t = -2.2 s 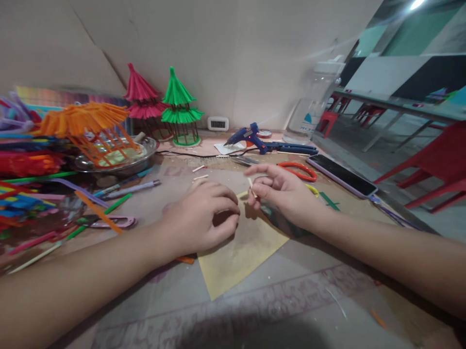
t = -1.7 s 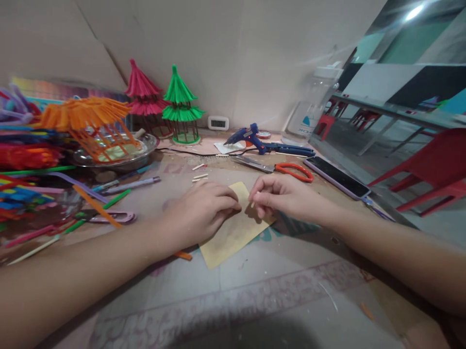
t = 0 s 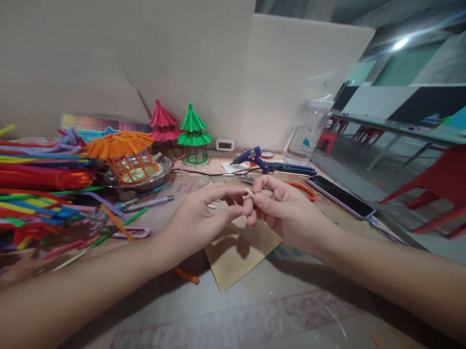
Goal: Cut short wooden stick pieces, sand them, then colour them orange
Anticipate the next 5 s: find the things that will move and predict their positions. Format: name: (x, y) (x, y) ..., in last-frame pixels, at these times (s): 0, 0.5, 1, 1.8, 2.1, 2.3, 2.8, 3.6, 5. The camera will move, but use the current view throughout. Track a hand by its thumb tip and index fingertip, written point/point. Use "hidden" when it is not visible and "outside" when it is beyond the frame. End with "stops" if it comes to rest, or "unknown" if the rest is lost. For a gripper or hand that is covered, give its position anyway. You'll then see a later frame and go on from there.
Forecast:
short wooden stick: (249, 193) (235, 185) (229, 172) (237, 184) (240, 187) (238, 190) (238, 188) (237, 185) (238, 184)
scissors with yellow and orange handles: (285, 187) (285, 187) (274, 191) (278, 195) (279, 196) (278, 197) (280, 200) (281, 197) (282, 195)
left hand: (248, 205)/(252, 199) (241, 191)/(244, 202) (234, 177)/(237, 188) (230, 193)/(244, 192) (225, 193)/(242, 202) (220, 195)/(242, 205) (227, 197)/(240, 207) (225, 193)/(242, 200) (230, 185)/(241, 194)
right hand: (253, 195)/(258, 195) (262, 198)/(263, 194) (281, 198)/(275, 190) (266, 226)/(261, 190) (265, 232)/(262, 194) (264, 236)/(267, 202) (266, 229)/(274, 209) (263, 236)/(260, 192) (264, 233)/(264, 189)

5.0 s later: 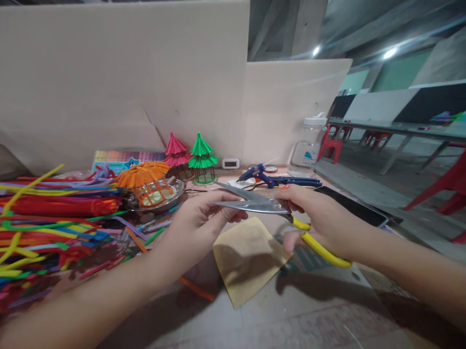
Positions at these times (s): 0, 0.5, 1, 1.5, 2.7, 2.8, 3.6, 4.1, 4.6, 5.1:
scissors with yellow and orange handles: (284, 210) (284, 212) (284, 213) (283, 214) (289, 198) (286, 201) (282, 211) stops
left hand: (238, 204)/(248, 212) (236, 208)/(249, 221) (237, 209)/(243, 226) (235, 213)/(244, 227) (243, 199)/(245, 206) (243, 199)/(245, 206) (235, 207)/(247, 206) (237, 206)/(240, 217) (241, 203)/(246, 205) (238, 207)/(245, 213)
right hand: (273, 247)/(270, 205) (273, 248)/(274, 215) (275, 246)/(283, 220) (278, 252)/(283, 220) (276, 222)/(276, 192) (279, 233)/(276, 197) (278, 245)/(272, 209) (274, 239)/(275, 215) (272, 241)/(267, 203) (280, 242)/(280, 215)

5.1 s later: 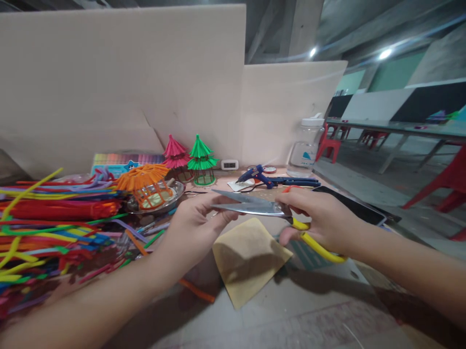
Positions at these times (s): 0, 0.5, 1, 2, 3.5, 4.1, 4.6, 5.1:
short wooden stick: (240, 201) (241, 203) (241, 205) (239, 199) (268, 233) (268, 245) hidden hidden
scissors with yellow and orange handles: (280, 211) (280, 212) (279, 211) (283, 193) (285, 201) stops
yellow sandpaper sheet: (248, 260) (248, 260) (248, 260) (248, 260) (256, 256) (256, 250) stops
left hand: (237, 208)/(244, 214) (238, 210)/(247, 217) (233, 212)/(247, 215) (243, 202)/(244, 199) (259, 262)/(259, 247) (256, 266)/(260, 243) (258, 273)/(262, 244) (259, 273)/(262, 243)
right hand: (279, 242)/(279, 216) (277, 243)/(279, 216) (275, 245)/(275, 212) (277, 204)/(281, 195) (267, 224)/(268, 230) (268, 234)/(270, 241) (267, 246)/(274, 254) (267, 251)/(274, 258)

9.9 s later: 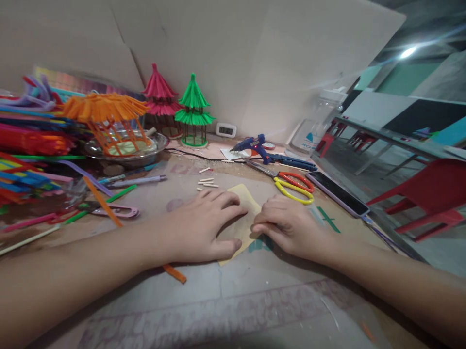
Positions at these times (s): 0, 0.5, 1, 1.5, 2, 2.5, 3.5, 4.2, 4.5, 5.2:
short wooden stick: hidden hidden hidden hidden hidden hidden (271, 195) (274, 194) (237, 186) (205, 179)
right hand: (249, 225)/(253, 232) (248, 224)/(252, 231) (249, 223)/(252, 230) (249, 222)/(253, 229) (248, 223)/(252, 230) (245, 226)/(249, 233) (270, 197)/(264, 203) (270, 202)/(267, 208) (250, 189)/(251, 190) (206, 171)/(201, 173)

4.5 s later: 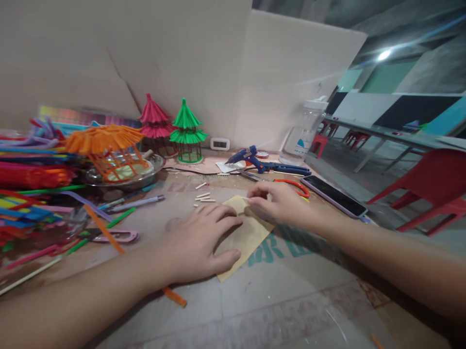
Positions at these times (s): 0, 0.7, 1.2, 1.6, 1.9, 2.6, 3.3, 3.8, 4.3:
short wooden stick: (231, 203) (202, 196) (202, 196) (202, 196) (202, 196) (202, 196) (202, 196) (202, 196) hidden
short wooden stick: (201, 185) (198, 186) (225, 195) (244, 220) (241, 223) (238, 219) (235, 219) (230, 213) (225, 203)
yellow sandpaper sheet: (239, 237) (238, 241) (239, 240) (233, 244) stops
left hand: (238, 254)/(243, 225) (239, 259)/(243, 227) (239, 256)/(244, 228) (242, 234)/(236, 230) (240, 230)/(237, 230) (236, 219)/(242, 218) (238, 217)/(238, 226) (237, 215)/(238, 207) (231, 210)/(231, 197)
right hand: (247, 201)/(249, 202) (204, 187)/(199, 189) (226, 199)/(216, 191) (248, 209)/(249, 216) (243, 214)/(244, 217) (239, 217)/(243, 222) (237, 220)/(239, 227) (254, 202)/(252, 202) (286, 196)/(274, 182)

